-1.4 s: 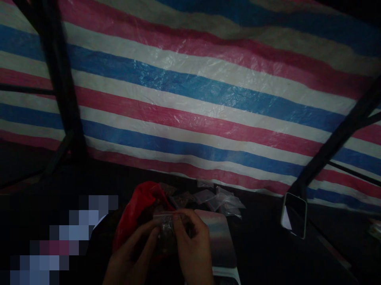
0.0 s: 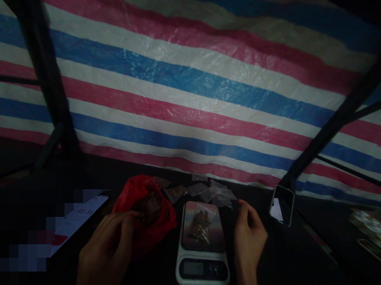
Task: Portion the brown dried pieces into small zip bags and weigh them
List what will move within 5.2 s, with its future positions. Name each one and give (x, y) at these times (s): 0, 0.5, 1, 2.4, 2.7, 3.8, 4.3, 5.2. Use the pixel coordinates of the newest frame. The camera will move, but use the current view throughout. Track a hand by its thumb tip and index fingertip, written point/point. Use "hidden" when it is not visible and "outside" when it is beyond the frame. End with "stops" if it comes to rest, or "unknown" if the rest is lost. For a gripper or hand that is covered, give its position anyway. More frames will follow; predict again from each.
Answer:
small zip bag of brown pieces: (200, 226) (200, 226) (178, 211) (155, 223) (163, 219) (150, 211) (146, 219) (146, 224)
left hand: (132, 219)/(137, 217) (127, 219)/(134, 217) (167, 219)/(175, 220) (127, 212)/(132, 217) (114, 208)/(121, 212) (130, 212)/(141, 206) (132, 214)/(140, 213) (131, 215)/(139, 213)
right hand: (243, 203)/(237, 202) (220, 203)/(218, 202) (185, 202)/(185, 201) (151, 237)/(156, 203) (163, 225)/(157, 209) (145, 217)/(153, 205) (150, 207)/(147, 210) (148, 213)/(145, 213)

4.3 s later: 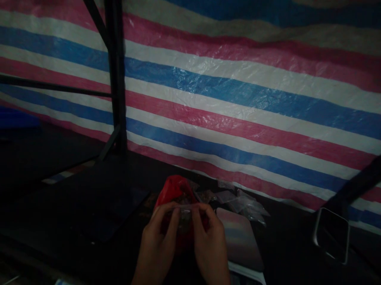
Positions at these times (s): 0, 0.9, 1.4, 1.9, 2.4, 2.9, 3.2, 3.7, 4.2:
small zip bag of brown pieces: (185, 217) (184, 221) (193, 230) (230, 235) (228, 242) (232, 237) (232, 237) (223, 213) (184, 218)
left hand: (178, 210)/(180, 210) (178, 210)/(180, 210) (188, 220)/(189, 215) (177, 219)/(183, 215) (173, 219)/(181, 219) (170, 219)/(177, 219) (169, 219)/(176, 218) (199, 233)/(207, 234) (189, 216)/(186, 228)
right hand: (193, 206)/(188, 209) (191, 212)/(187, 211) (204, 214)/(200, 215) (266, 219)/(259, 214) (228, 229)/(227, 223) (263, 217)/(260, 218) (257, 217)/(253, 216) (234, 207)/(228, 211) (182, 224)/(181, 230)

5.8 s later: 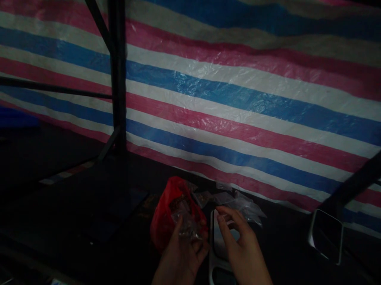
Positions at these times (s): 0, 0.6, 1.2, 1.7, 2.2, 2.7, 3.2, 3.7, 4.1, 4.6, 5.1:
small zip bag of brown pieces: hidden (185, 228) (188, 232) (194, 224) (186, 229) (181, 228) (185, 227) (234, 232) stops
right hand: (219, 216)/(214, 211) (221, 217)/(214, 211) (193, 236)/(191, 226) (204, 214)/(203, 221) (190, 215)/(190, 223) (181, 216)/(181, 223) (184, 217)/(184, 220) (239, 209)/(236, 211) (290, 230)/(286, 222) (285, 227)/(278, 221) (246, 217)/(245, 215)

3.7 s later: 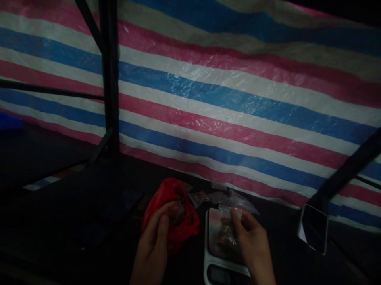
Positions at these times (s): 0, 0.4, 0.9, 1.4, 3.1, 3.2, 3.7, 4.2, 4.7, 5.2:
small zip bag of brown pieces: (228, 229) (228, 227) (228, 227) (229, 226) (197, 194) stops
small clear zip bag: hidden hidden hidden hidden (228, 198) (232, 194) (173, 221) (123, 224) (146, 230) (134, 228)
small clear plastic scoop: (178, 210) (178, 210) (178, 210) (178, 210) (178, 210) (178, 210) (175, 209) (173, 207) (173, 214) (168, 216)
left hand: (168, 213)/(172, 206) (160, 215)/(166, 211) (154, 223)/(165, 220) (153, 223)/(164, 222) (147, 233)/(155, 217) (153, 232)/(160, 217) (172, 230)/(173, 212) (138, 209)/(123, 200) (154, 222)/(152, 209) (149, 218)/(143, 209)
right hand: (232, 206)/(229, 208) (279, 224)/(276, 216) (274, 221)/(269, 216) (239, 214)/(238, 212) (229, 196)/(227, 196) (231, 192)/(228, 190) (181, 228)/(173, 220) (175, 210)/(170, 203) (181, 229)/(167, 216) (169, 222)/(164, 211)

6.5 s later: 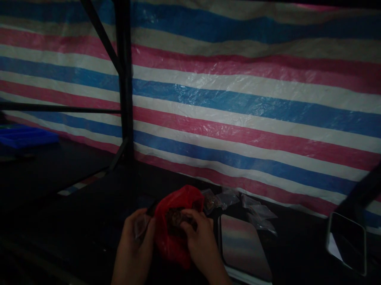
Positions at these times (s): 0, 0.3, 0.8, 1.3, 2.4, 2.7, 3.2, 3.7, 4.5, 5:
small clear zip bag: (141, 227) (170, 219) (178, 221) (176, 224) (152, 215) (158, 218) (151, 217) (152, 216) (164, 219) (155, 217)
small clear plastic scoop: (180, 219) (192, 208) (187, 216) (182, 219) (190, 217) (181, 217) (177, 219) (180, 212) (168, 210) (189, 213)
left hand: (158, 216)/(146, 211) (176, 217)/(167, 201) (181, 223)/(180, 205) (180, 227)/(182, 217) (164, 209)/(165, 207) (168, 212)/(171, 217) (162, 207)/(163, 219) (160, 211)/(163, 208) (167, 223)/(168, 207) (169, 214)/(161, 208)
right hand: (184, 225)/(178, 215) (194, 209)/(191, 201) (191, 221)/(184, 208) (191, 224)/(171, 213) (201, 224)/(185, 209) (191, 225)/(177, 210) (183, 229)/(170, 212) (183, 220)/(176, 206) (179, 217)/(162, 200) (198, 218)/(187, 205)

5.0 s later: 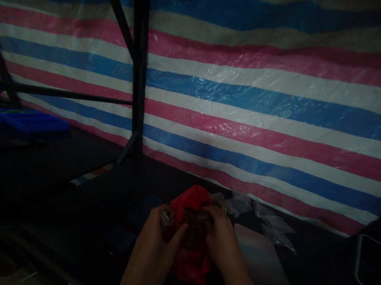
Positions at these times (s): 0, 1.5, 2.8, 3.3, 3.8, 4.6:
small clear zip bag: (167, 220) (174, 218) (194, 220) (201, 219) (192, 214) (197, 217)
small clear plastic scoop: (201, 218) (198, 211) (208, 214) (216, 210) hidden hidden
left hand: (182, 219)/(173, 210) (180, 218)/(180, 207) (198, 223)/(199, 203) (207, 220)/(206, 205) (199, 213)/(190, 192) (206, 222)/(195, 196)
right hand: (211, 224)/(199, 209) (201, 222)/(195, 202) (219, 224)/(204, 204) (220, 219)/(213, 201) (200, 231)/(201, 207) (197, 233)/(200, 208)

